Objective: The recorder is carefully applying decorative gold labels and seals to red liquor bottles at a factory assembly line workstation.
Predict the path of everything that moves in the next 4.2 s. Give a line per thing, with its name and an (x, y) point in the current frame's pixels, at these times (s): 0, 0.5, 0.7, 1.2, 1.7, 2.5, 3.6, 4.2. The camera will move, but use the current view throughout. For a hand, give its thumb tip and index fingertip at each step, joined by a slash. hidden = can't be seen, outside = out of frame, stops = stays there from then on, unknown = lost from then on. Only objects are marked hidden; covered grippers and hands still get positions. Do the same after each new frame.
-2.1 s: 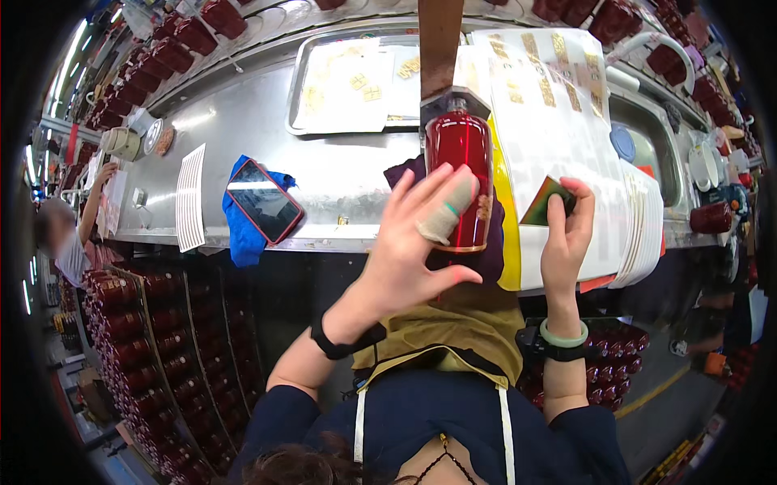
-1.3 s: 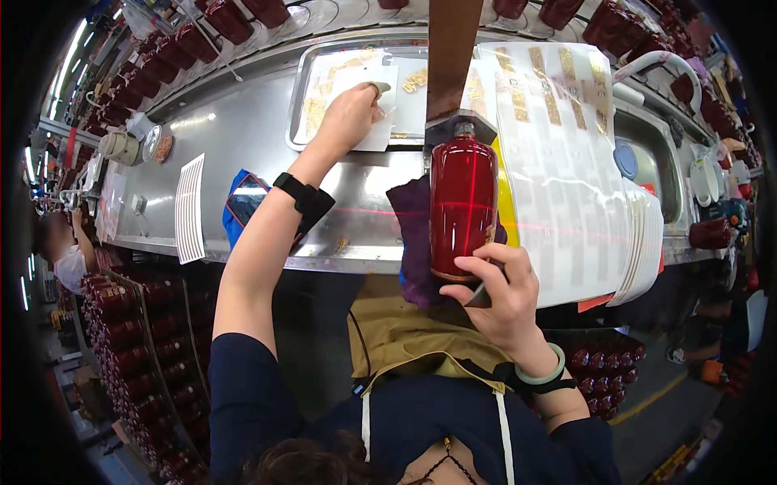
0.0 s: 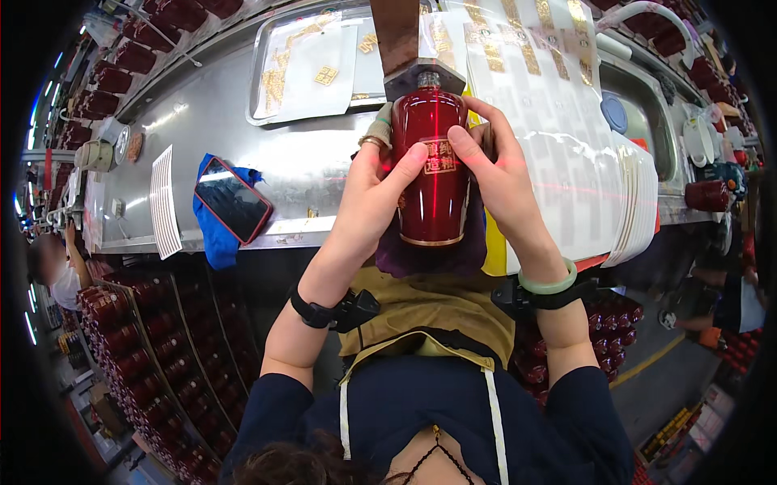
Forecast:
dark green scraper card: (488, 142) (492, 149) (492, 149) (493, 151) (495, 148) (496, 150) (461, 210) (470, 202)
left hand: (421, 146)/(405, 110) (413, 142)/(407, 113) (422, 147)/(411, 116) (425, 148)/(415, 119) (419, 144)/(414, 118) (422, 147)/(414, 119) (428, 160)/(412, 123) (411, 150)/(405, 119)
right hand: (449, 134)/(460, 105) (448, 144)/(464, 108) (447, 141)/(465, 106) (448, 143)/(465, 108) (448, 145)/(465, 105) (449, 143)/(465, 107) (463, 191)/(466, 174) (474, 181)/(473, 166)

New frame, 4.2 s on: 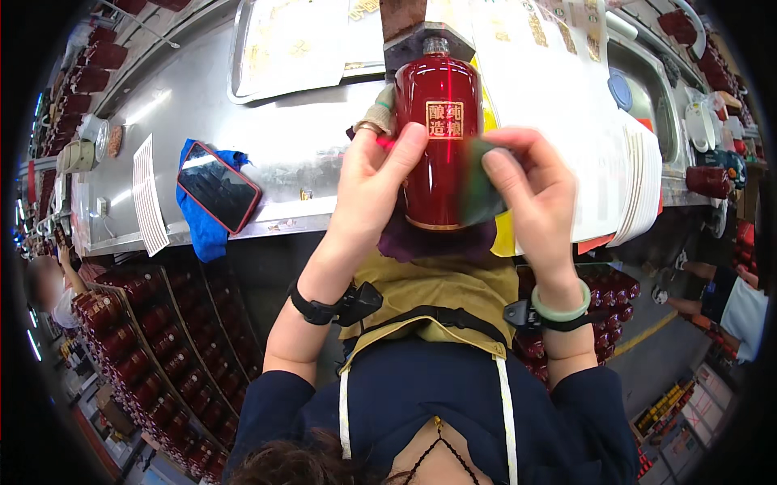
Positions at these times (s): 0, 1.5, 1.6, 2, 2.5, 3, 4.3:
red bottle with gold decoration: (438, 141) (444, 137) (443, 137) (440, 133) (442, 135) (439, 141) (429, 121)
dark green scraper card: (483, 179) (505, 130) (505, 122) (423, 131) (440, 222) (435, 55) hidden
square gold character label: (446, 120) (448, 121) (447, 121) (450, 109) (448, 121) (462, 118) (429, 108)
left hand: (419, 122)/(408, 88) (450, 132)/(415, 94) (452, 132)/(415, 93) (474, 218)/(400, 115) (451, 211)/(384, 129) (452, 209)/(395, 133) (356, 161)/(349, 104)
right hand: (488, 157)/(486, 141) (489, 104)/(483, 90) (505, 100)/(491, 76) (468, 167)/(440, 145) (472, 191)/(452, 180) (460, 76)/(456, 60) (479, 184)/(477, 172)

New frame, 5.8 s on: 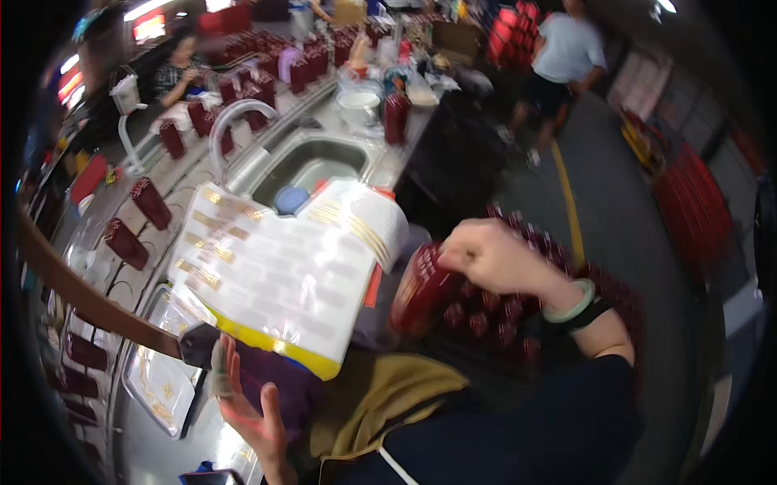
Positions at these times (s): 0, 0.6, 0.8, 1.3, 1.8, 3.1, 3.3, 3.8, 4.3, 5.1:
red bottle with gold decoration: (424, 289) (592, 340) (562, 338) (557, 326) hidden hidden hidden hidden hidden hidden
dark green scraper card: hidden hidden hidden hidden hidden (225, 250) (201, 267) (208, 280) (217, 281) (292, 259)
plain red bottle: hidden hidden hidden hidden hidden (119, 273) (107, 309) (127, 423) stops
plain red bottle: hidden hidden hidden hidden hidden (57, 352) (57, 352) (57, 352) (57, 352) (97, 388)
left hand: (276, 381)/(222, 343) (292, 346)/(280, 311) (290, 344)/(275, 309) (313, 335)/(298, 306) (297, 360)/(282, 340) (114, 254)/(102, 272) (102, 294)/(87, 301) (117, 409)/(105, 426) (94, 333)/(73, 340) (120, 251)/(111, 255)
right hand: (452, 259)/(453, 257) (604, 328)/(605, 328) (574, 331)/(576, 332) (562, 322)/(564, 324) (501, 260)/(491, 256) (208, 236)/(215, 250) (186, 252)/(195, 268) (192, 272)/(196, 289) (202, 274)/(201, 292) (279, 241)/(273, 255)

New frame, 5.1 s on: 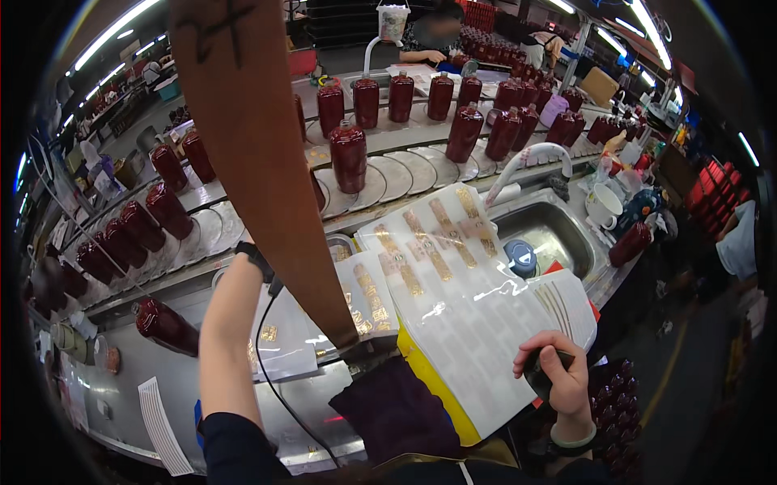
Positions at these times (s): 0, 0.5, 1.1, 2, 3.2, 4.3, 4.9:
dark green scraper card: (539, 373) (487, 416) hidden hidden hidden (465, 427) (464, 426)
plain red bottle: (171, 339) (205, 383) (414, 446) (418, 402) (397, 413) stops
thin gold strip: hidden hidden hidden (559, 324) (500, 376) (423, 438) (420, 439)
left hand: (305, 167)/(290, 159) (144, 340)/(192, 324) (366, 416)/(387, 391) (415, 406)/(362, 375) (416, 434)/(364, 400) (406, 440)/(363, 409) (404, 441)/(364, 411)
right hand: (542, 348)/(520, 350) (457, 422)/(432, 425) (418, 474)/(433, 396) (554, 298)/(551, 291) (510, 367)/(498, 359) (435, 434)/(442, 428) (430, 432)/(440, 428)

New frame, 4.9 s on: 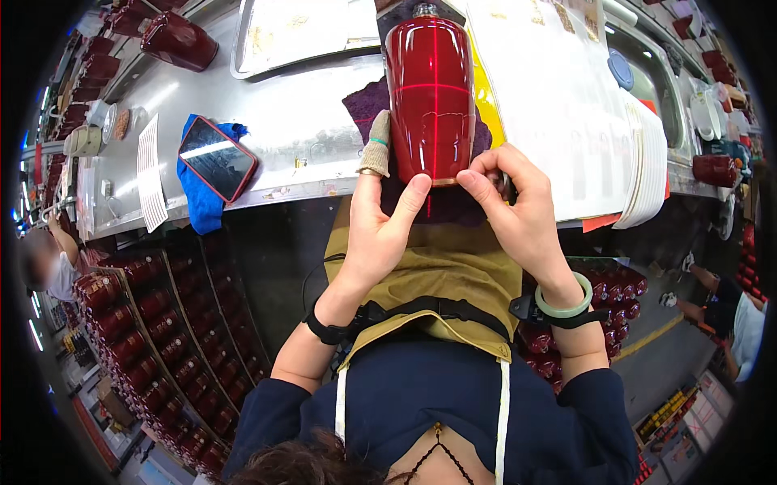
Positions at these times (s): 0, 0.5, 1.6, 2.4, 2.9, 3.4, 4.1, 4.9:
dark green scraper card: (509, 189) (510, 191) (508, 190) (509, 188) (524, 185) stops
thin gold strip: (444, 182) (441, 182) (444, 184) (443, 184) (447, 182) (461, 179) (461, 181) (451, 181)
right hand: (462, 176)/(476, 179) (461, 178)/(475, 180) (459, 177)/(480, 182) (460, 176)/(482, 182) (479, 181)/(492, 183) stops

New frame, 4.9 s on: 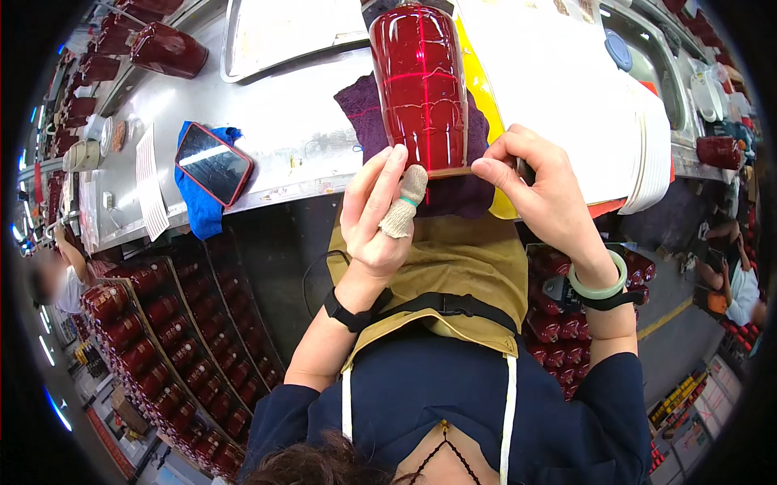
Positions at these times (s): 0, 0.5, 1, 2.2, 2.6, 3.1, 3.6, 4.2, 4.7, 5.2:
dark green scraper card: (524, 171) (519, 171) (520, 169) (517, 173) (516, 172) (518, 173) (515, 168) (523, 176) (535, 185) (544, 176)
left hand: (407, 179)/(404, 159) (407, 171)/(402, 159) (425, 174)/(413, 151) (409, 171)/(400, 157) (430, 172)/(427, 154) (407, 174)/(399, 155) (423, 170)/(419, 152) (414, 172)/(400, 145) (412, 172)/(394, 149) (412, 175)/(401, 153)
right hand: (477, 166)/(492, 168) (471, 167)/(485, 168) (474, 165)/(488, 165) (468, 171)/(485, 170) (469, 169)/(485, 168) (471, 171)/(487, 172) (468, 163)/(484, 167) (475, 173)/(488, 175) (477, 187)/(493, 189) (496, 168)/(512, 173)

